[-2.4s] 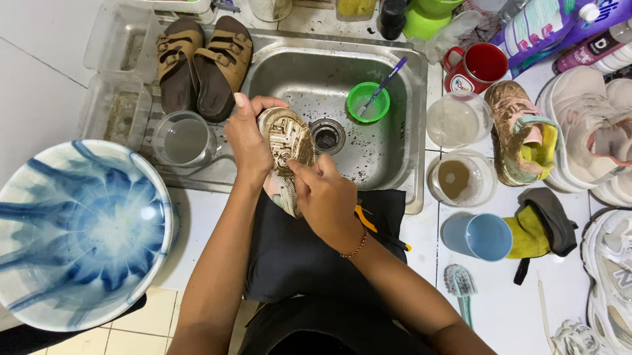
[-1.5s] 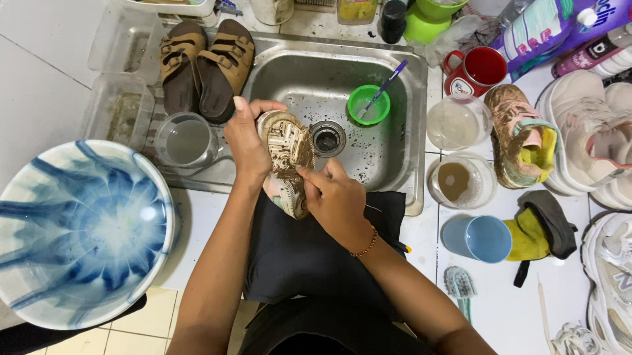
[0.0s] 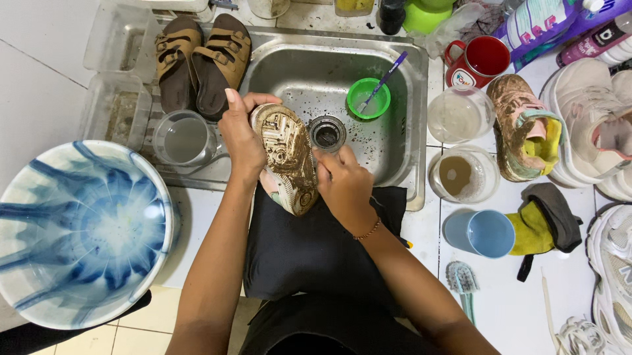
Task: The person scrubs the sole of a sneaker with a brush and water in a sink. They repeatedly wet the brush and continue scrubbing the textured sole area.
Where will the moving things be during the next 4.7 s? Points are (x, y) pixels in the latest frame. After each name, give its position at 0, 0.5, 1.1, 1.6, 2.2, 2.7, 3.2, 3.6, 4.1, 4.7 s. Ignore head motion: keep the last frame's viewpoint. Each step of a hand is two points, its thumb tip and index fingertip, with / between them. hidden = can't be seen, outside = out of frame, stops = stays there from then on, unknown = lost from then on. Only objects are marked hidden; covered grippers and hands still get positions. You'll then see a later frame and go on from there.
thin metal pick: (324, 164) (325, 164) hidden hidden hidden hidden hidden (308, 193) (315, 190) (321, 186)
left hand: (232, 92)/(283, 102) (234, 92)/(283, 104) (227, 93)/(280, 104) (218, 94)/(273, 104) stops
right hand: (323, 158)/(314, 154) (325, 153)/(316, 153) (325, 167)/(312, 161) (321, 171)/(307, 166) (296, 181)/(285, 177) (301, 177)/(290, 174) (297, 180)/(285, 175) (293, 183)/(283, 175) (301, 183)/(292, 176) (306, 181)/(299, 176)

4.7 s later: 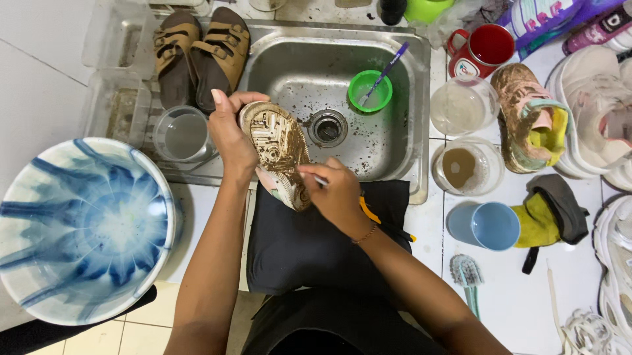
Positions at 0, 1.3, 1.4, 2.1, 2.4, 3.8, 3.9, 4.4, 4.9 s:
thin metal pick: (322, 180) (331, 175) (329, 167) (324, 185) (319, 179) hidden hidden hidden hidden
right hand: (306, 176)/(299, 170) (321, 166)/(311, 159) (319, 157)/(312, 148) (313, 169)/(305, 163) (310, 167)/(300, 161) (296, 177)/(291, 177) (295, 178)/(292, 178) (299, 174)/(297, 181) (305, 186)/(301, 189)

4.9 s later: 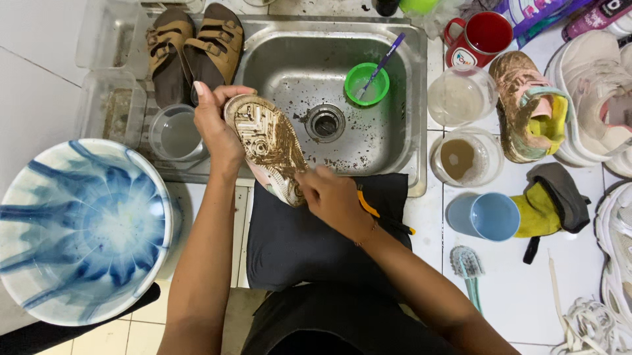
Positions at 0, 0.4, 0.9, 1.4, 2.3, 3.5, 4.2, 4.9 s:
muddy pink and white sneaker: (267, 148) (268, 149) (269, 150) (259, 146) (258, 144) (257, 101) (276, 104) (270, 98)
thin metal pick: hidden hidden hidden (335, 209) (341, 231) stops
blue plastic cup: (484, 216) (484, 216) (484, 216) (484, 216) (491, 214) (89, 122) (272, 33) (333, 58)
left hand: (197, 86)/(254, 90) (195, 86)/(253, 91) (193, 87)/(247, 90) (190, 80)/(228, 90) (217, 114)/(210, 99) (230, 107)/(212, 102) (248, 80)/(235, 60) (223, 58)/(235, 46)
right hand: (302, 182)/(299, 185) (313, 183)/(307, 184) (320, 177)/(315, 176) (339, 212)/(338, 203) (461, 211)/(524, 217) (114, 165)/(41, 73) (287, 70)/outside (332, 99)/(326, 15)

